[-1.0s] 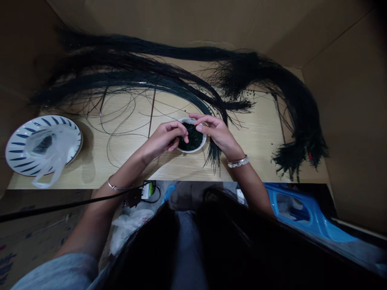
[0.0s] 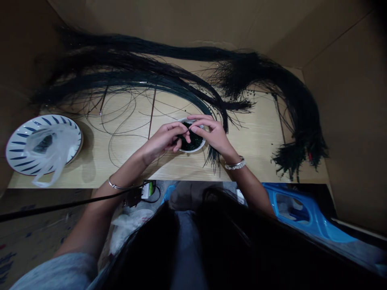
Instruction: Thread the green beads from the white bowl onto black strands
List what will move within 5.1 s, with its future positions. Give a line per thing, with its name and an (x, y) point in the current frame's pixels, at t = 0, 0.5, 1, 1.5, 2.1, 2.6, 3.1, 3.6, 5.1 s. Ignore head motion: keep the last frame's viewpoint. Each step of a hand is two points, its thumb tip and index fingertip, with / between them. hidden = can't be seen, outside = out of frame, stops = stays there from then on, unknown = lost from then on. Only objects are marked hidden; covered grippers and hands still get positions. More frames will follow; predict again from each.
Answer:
black strand with green beads: (188, 130) (189, 131) (189, 131) (189, 131) (188, 132) (190, 129) (190, 131) (193, 135) (191, 140)
left hand: (188, 131)/(187, 133) (184, 134)/(189, 130) (186, 135)/(190, 131) (185, 136)/(191, 130) (187, 133)/(192, 129) (189, 129)/(192, 130) (194, 130)/(188, 132) (190, 137)/(195, 122) (192, 129)/(189, 129)
right hand: (191, 128)/(190, 129) (197, 123)/(194, 124) (197, 123)/(194, 124) (197, 123)/(195, 124) (197, 123)/(194, 124) (195, 125)/(194, 127) (191, 129)/(189, 129) (194, 135)/(194, 136) (190, 133)/(189, 135)

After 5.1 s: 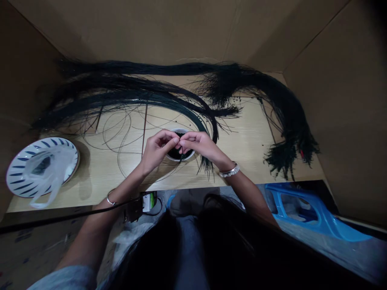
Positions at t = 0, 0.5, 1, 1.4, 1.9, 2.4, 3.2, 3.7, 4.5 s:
black strand with green beads: (181, 150) (184, 149) (184, 149) (183, 149) (182, 149) (181, 142) (179, 142) stops
left hand: (180, 140)/(178, 140) (180, 141)/(182, 133) (178, 142)/(184, 134) (177, 139)/(179, 131) (178, 137)/(176, 139) (177, 141)/(179, 139) (178, 145)/(178, 142) (176, 141)/(175, 140) (175, 139)/(174, 131)
right hand: (178, 143)/(179, 145) (181, 137)/(182, 140) (181, 136)/(182, 139) (180, 137)/(182, 140) (178, 141)/(179, 143) (182, 141)/(181, 144) (181, 143)/(178, 146) (179, 146)/(172, 140) (177, 140)/(175, 138)

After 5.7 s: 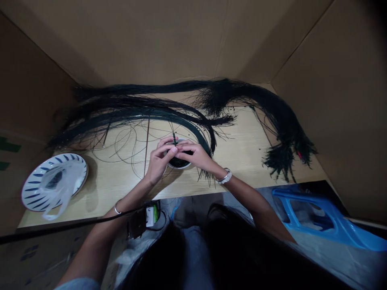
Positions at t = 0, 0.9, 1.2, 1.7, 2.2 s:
black strand with green beads: (175, 142) (182, 138) (196, 140) (319, 91) (331, 88)
left hand: (177, 149)/(180, 150) (182, 155)/(181, 140) (184, 158)/(187, 152) (150, 137)/(152, 138) (155, 66)/(155, 73)
right hand: (174, 155)/(172, 153) (180, 145)/(178, 149) (204, 123)/(200, 126) (339, 89)/(334, 86) (366, 97)/(355, 96)

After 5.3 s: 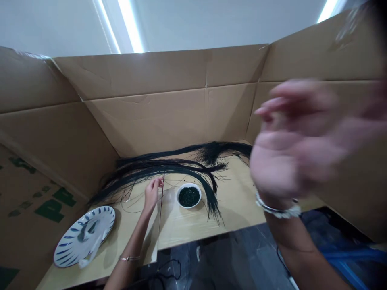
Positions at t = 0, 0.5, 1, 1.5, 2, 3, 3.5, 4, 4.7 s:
thin black strand: (159, 184) (165, 183) (169, 181) (170, 181) (171, 181) (170, 181) (177, 181) (177, 182) (173, 179)
left hand: (159, 178)/(162, 180) (167, 182)/(168, 182) (170, 179)/(172, 179) (171, 180)/(173, 180) (172, 180)/(174, 181) (171, 180)/(173, 179) (178, 183)/(180, 181) (177, 182)/(178, 183) (164, 184)/(161, 170)

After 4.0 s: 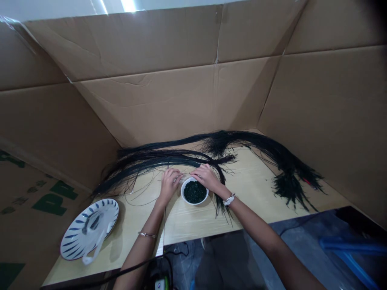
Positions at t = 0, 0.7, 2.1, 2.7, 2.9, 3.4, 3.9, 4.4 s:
thin black strand: (181, 175) (177, 173) (159, 171) (157, 174) (166, 170) (168, 173) (173, 175) (175, 174)
left hand: (182, 176)/(182, 176) (168, 178)/(165, 163) (156, 171)/(157, 172) (148, 171)/(149, 174) (158, 171)/(160, 171) (161, 169)/(162, 171) (166, 171)/(166, 173) (176, 174)/(175, 176)
right hand: (191, 176)/(191, 176) (194, 172)/(194, 174) (181, 172)/(179, 173) (181, 171)/(181, 173) (178, 166)/(177, 168) (187, 163)/(186, 165) (176, 177)/(176, 179) (179, 171)/(177, 172)

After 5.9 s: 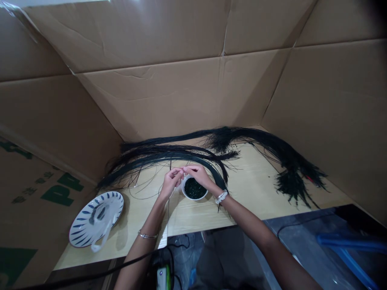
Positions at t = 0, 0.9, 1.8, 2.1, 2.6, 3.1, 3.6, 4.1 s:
small green beads: hidden hidden hidden (195, 185) (191, 175) (192, 166) stops
right hand: (184, 168)/(185, 175) (184, 169)/(188, 177) (190, 175)/(193, 180) (193, 189)/(194, 187) (191, 177)/(190, 178) (193, 165)/(192, 164) stops

